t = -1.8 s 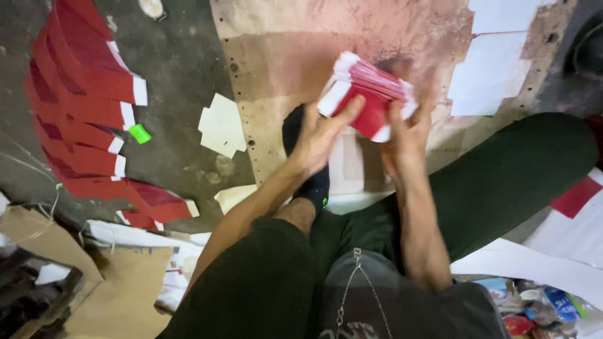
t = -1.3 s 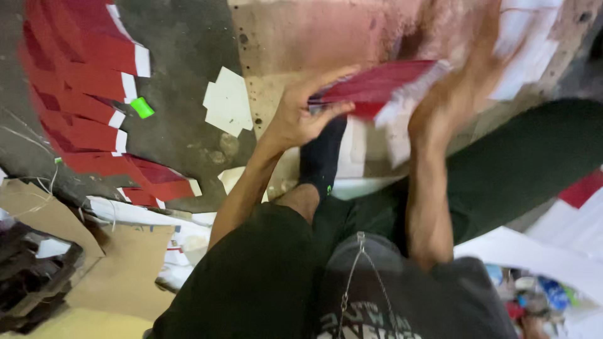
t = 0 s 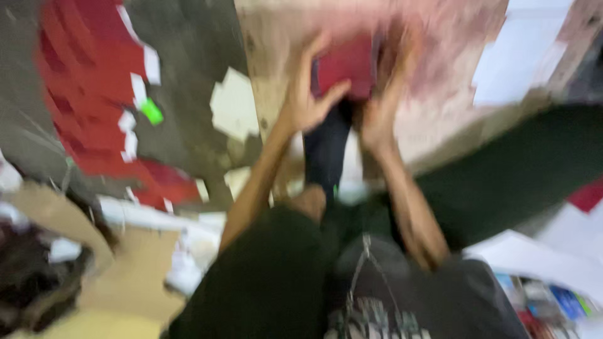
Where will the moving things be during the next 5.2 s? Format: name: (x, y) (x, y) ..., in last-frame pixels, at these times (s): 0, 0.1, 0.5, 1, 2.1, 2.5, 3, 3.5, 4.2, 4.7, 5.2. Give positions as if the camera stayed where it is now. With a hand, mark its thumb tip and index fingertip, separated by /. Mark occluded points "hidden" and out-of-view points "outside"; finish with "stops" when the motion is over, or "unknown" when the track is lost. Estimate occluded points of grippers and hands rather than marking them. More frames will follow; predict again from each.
stack of red and white carton blanks: (346, 66) (351, 111) (345, 96) (340, 109) (345, 90) (340, 105) (349, 98) (366, 106) (348, 79) (344, 94) (361, 112)
left hand: (345, 98)/(326, 61) (336, 95)/(334, 69) (358, 115)/(334, 64) (333, 91)/(334, 70) (342, 105)/(339, 90) (335, 112)/(336, 95) (333, 112)/(338, 87) (343, 117)/(343, 96) (338, 107)/(329, 64) (338, 107)/(337, 78) (343, 113)/(348, 93)
right hand: (363, 103)/(408, 52) (338, 108)/(377, 60) (359, 116)/(415, 77) (349, 108)/(396, 58) (351, 110)/(362, 74) (354, 116)/(355, 85) (341, 139)/(405, 76) (370, 104)/(375, 83) (357, 105)/(409, 59) (364, 95)/(375, 55) (358, 108)/(365, 83)

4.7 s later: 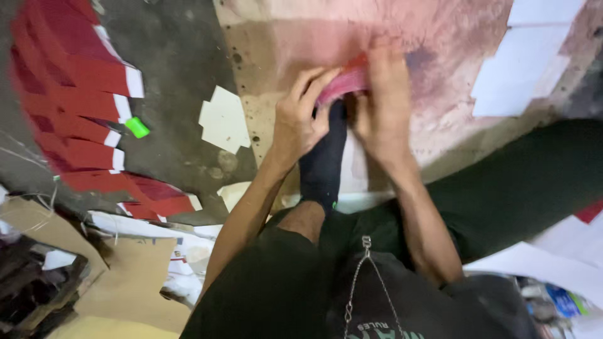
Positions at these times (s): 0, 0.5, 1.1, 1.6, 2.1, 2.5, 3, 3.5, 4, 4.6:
stack of red and white carton blanks: (347, 81) (364, 100) (368, 93) (358, 102) (371, 47) (377, 52) (397, 26) outside outside outside
left hand: (339, 94)/(339, 63) (345, 101)/(350, 78) (347, 101)/(354, 81) (347, 95)/(353, 77) (321, 78)/(342, 41) (321, 81)/(345, 45) (354, 51)/(374, 8) outside outside (502, 4)/outside
right hand: (368, 82)/(382, 39) (361, 97)/(370, 69) (362, 96)/(374, 65) (371, 94)/(384, 57) (385, 83)/(440, 33) (415, 34)/outside (463, 48)/(512, 5) outside (483, 7)/outside (521, 24)/outside

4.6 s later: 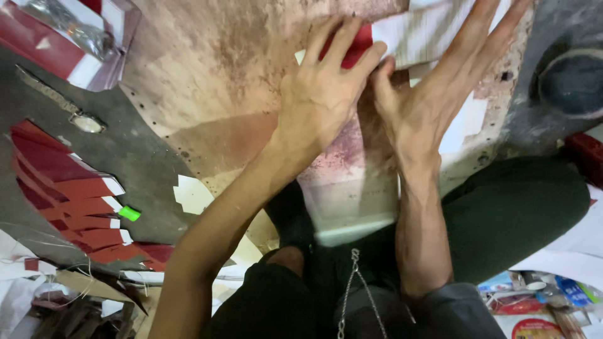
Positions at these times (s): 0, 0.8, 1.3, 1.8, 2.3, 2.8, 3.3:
stack of red and white carton blanks: (396, 40) (390, 40) (407, 9) (431, 9) (430, 14) (431, 18) (426, 23)
left hand: (367, 69)/(388, 37) (361, 66)/(378, 38) (362, 48)/(392, 14) (364, 38)/outside (358, 47)/outside (365, 48)/(385, 6) (364, 48)/(380, 9)
right hand: (410, 62)/(505, 17) (389, 67)/(477, 15) (390, 59)/(401, 50) (382, 50)/(390, 46) (384, 55)/(391, 52) (383, 58)/(392, 56) (382, 61)/(389, 57)

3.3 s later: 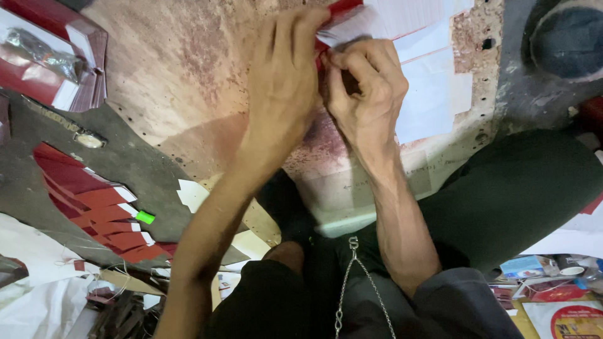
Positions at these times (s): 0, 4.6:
stack of red and white carton blanks: (372, 21) (305, 59)
left hand: (314, 54)/(319, 14) (304, 57)/(292, 45)

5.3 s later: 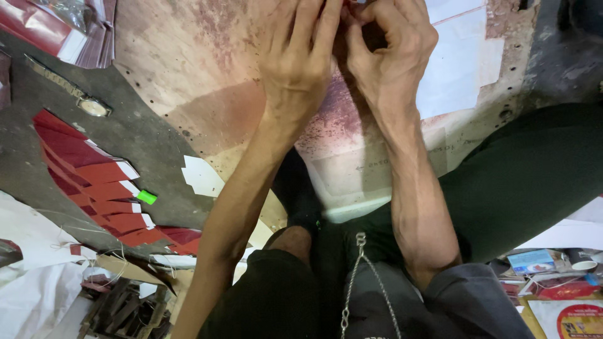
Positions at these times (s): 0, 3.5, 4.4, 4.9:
stack of red and white carton blanks: (349, 6) outside outside outside
dark round rubbing stone: (588, 13) outside outside outside
left hand: (328, 21)/outside (319, 30)/outside (341, 46)/outside (322, 28)/outside
right hand: (357, 16)/(365, 18) outside (388, 10)/outside outside

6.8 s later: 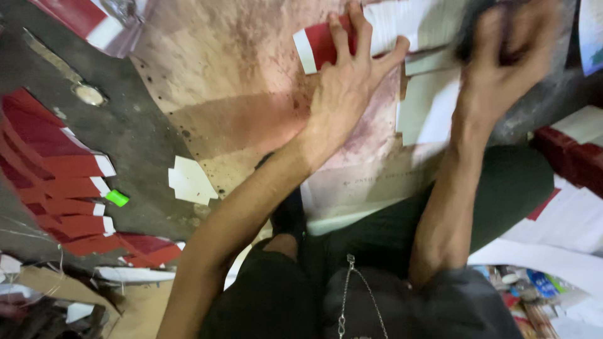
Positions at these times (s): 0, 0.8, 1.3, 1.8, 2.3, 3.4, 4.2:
stack of red and white carton blanks: (377, 30) (368, 29) (400, 34) (405, 28) (460, 16) (318, 129) (312, 136)
dark round rubbing stone: (495, 33) (409, 33) (554, 31) outside outside hidden hidden
left hand: (353, 61)/(400, 30) (371, 55)/(363, 8) (346, 33)/outside outside (416, 18)/outside (310, 155)/(302, 130) (283, 144)/(292, 124)
right hand: (474, 45)/(502, 28) (397, 44)/(436, 16) (521, 37)/(564, 16) (386, 73)/outside (406, 98)/(453, 46) (324, 143)/(337, 142) (369, 146)/(379, 147)

